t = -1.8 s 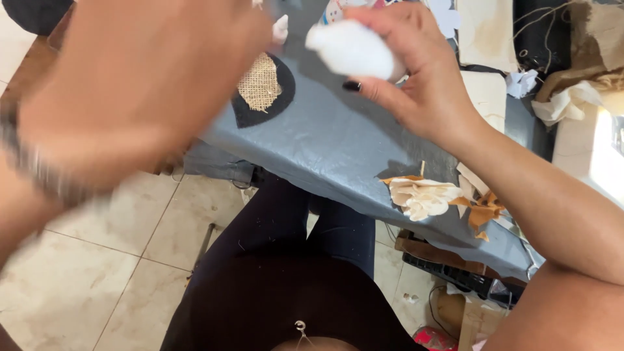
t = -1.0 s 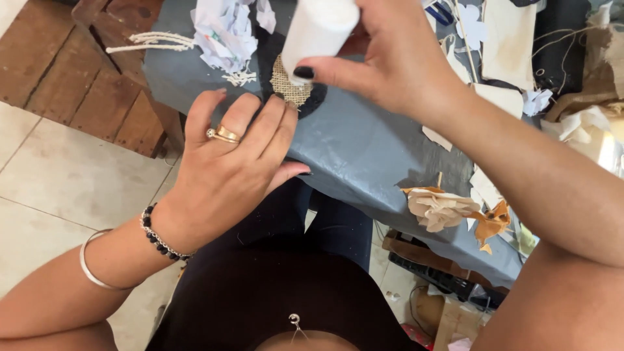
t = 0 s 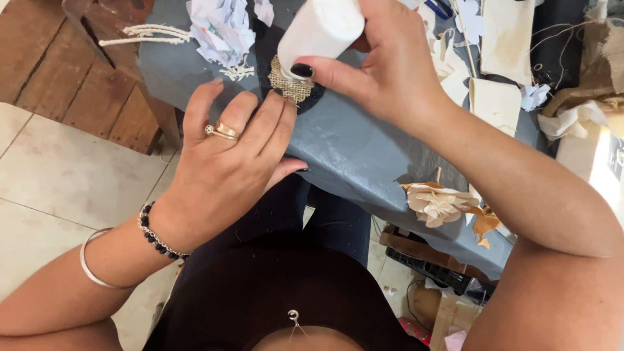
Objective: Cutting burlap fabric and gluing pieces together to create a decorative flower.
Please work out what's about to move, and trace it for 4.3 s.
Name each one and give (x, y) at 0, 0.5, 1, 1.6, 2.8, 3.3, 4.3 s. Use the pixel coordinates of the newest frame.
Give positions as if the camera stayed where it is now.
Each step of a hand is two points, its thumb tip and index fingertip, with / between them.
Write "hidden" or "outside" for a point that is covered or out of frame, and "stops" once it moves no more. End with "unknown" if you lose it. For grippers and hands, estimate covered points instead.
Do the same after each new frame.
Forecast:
white glue bottle: (317, 34) (315, 36) (324, 45) (309, 29) (334, 68) (337, 30) (356, 52)
right hand: (302, 56)/(326, 21) (301, 63)/(323, 13) (307, 78)/(328, 10) (291, 56)/(317, 12) (320, 98)/(339, 32) (318, 51)/(347, 15) (358, 84)/(365, 32)

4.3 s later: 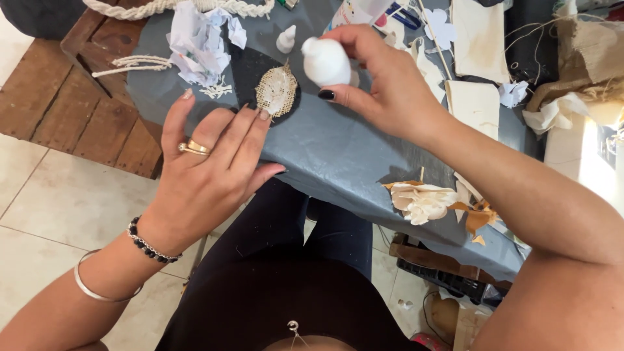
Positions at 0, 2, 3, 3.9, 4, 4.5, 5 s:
white glue bottle: (328, 62) (328, 26) (294, 26) stops
white nozzle cap: (286, 39) (347, 1) outside hidden hidden hidden hidden
right hand: (328, 91)/(329, 43) (310, 58)/(327, 16) (317, 4)/outside (326, 13)/outside (350, 30)/(352, 28) (299, 92)/(280, 101) (298, 67)/(298, 72)

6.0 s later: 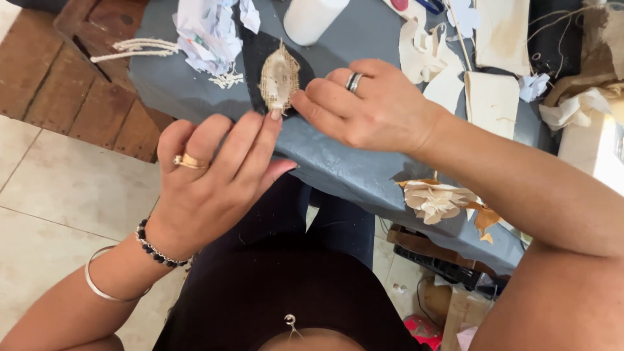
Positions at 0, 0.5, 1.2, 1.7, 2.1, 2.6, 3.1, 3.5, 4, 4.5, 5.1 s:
left hand: (299, 162)/(273, 119) (304, 167)/(269, 111) (311, 163)/(271, 108) (308, 165)/(271, 110) (309, 164)/(269, 110) (307, 162)/(270, 109) (307, 165)/(269, 111) (308, 164)/(268, 110) stops
right hand: (323, 81)/(298, 84) (301, 125)/(298, 91) (303, 146)/(268, 72) (308, 153)/(290, 54) (295, 131)/(274, 44) (317, 148)/(284, 77) (297, 135)/(295, 32) (301, 128)/(281, 45) (305, 162)/(271, 83) (316, 172)/(276, 99) (331, 141)/(296, 76)

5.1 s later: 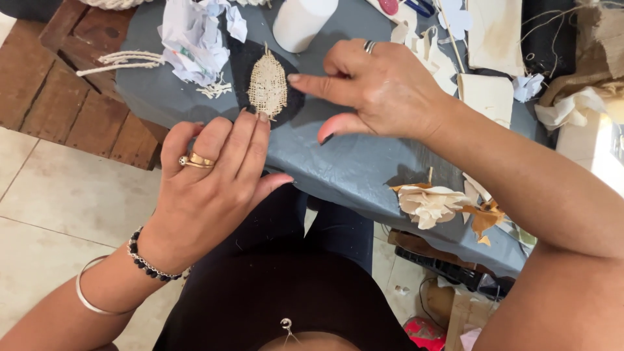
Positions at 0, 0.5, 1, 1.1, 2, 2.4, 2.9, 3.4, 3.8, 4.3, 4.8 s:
leaf-shaped burlap piece: (267, 85) (267, 85) (267, 85) (267, 85) (267, 85) hidden hidden hidden (361, 255) (372, 262) (364, 271)
left hand: (299, 173)/(256, 118) (297, 172)/(257, 118) (299, 174)/(258, 116) (300, 173)/(259, 117) (293, 167)/(264, 131) (217, 135)/(230, 118) (347, 269)/(362, 248) (372, 300)/(369, 295) (359, 287)/(356, 281) (373, 278)/(374, 279) (363, 304)/(371, 278)
right hand: (325, 148)/(288, 84) (297, 137)/(254, 67) (291, 135)/(279, 38) (295, 147)/(274, 60) (280, 61)/(247, 55) (333, 84)/(309, 106) (401, 271)/(371, 301) (403, 283)/(377, 316) (471, 336)/(458, 340) (376, 290)/(403, 273) (381, 296)/(397, 268)

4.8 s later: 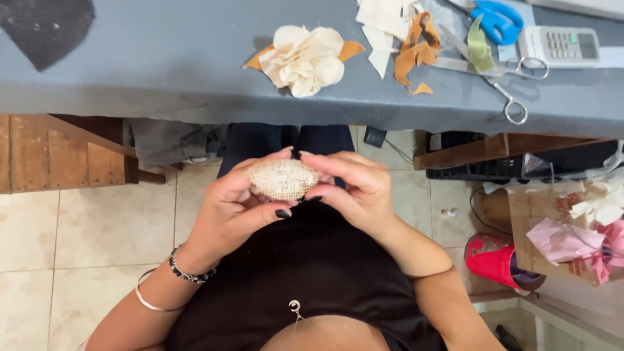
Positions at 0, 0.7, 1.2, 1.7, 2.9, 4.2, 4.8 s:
leaf-shaped burlap piece: (283, 179) (155, 159) (107, 151) (132, 137) (224, 172) (230, 171) (235, 170)
clear glue bottle with blue label: outside outside outside hidden (265, 149) (335, 155) (295, 140)
left hand: (288, 212)/(288, 182) (175, 185)/(155, 138) (122, 177)/(109, 129) (153, 160)/(127, 114) (238, 196)/(222, 154) (242, 195)/(228, 152) (250, 191)/(236, 153)
right hand: (307, 197)/(310, 159) outside outside outside (312, 226)/(309, 66) (391, 220)/(344, 100) (326, 184)/(323, 122)

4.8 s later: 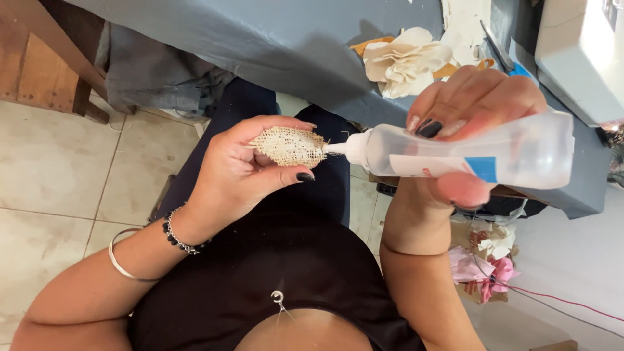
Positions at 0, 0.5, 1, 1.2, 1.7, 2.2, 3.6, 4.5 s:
leaf-shaped burlap piece: (288, 146) (293, 143) (298, 144) (300, 152) (300, 156) (303, 155) stops
clear glue bottle with blue label: (456, 152) (533, 183) (601, 237) (500, 196) (562, 211) (475, 181) (441, 185) (440, 193)
left hand: (310, 175)/(308, 131) (311, 172)/(310, 130) (315, 170)/(318, 129) (317, 176)/(316, 131) (317, 175)/(316, 135) (320, 181)/(320, 137) (320, 177)/(326, 144) (320, 182)/(326, 151)
right hand: (472, 203)/(450, 137) (469, 214)/(455, 119) (609, 282)/outside (522, 273)/(534, 172) (479, 218)/(479, 154) (485, 233)/(484, 150) (459, 232)/(457, 177) (456, 246)/(463, 189)

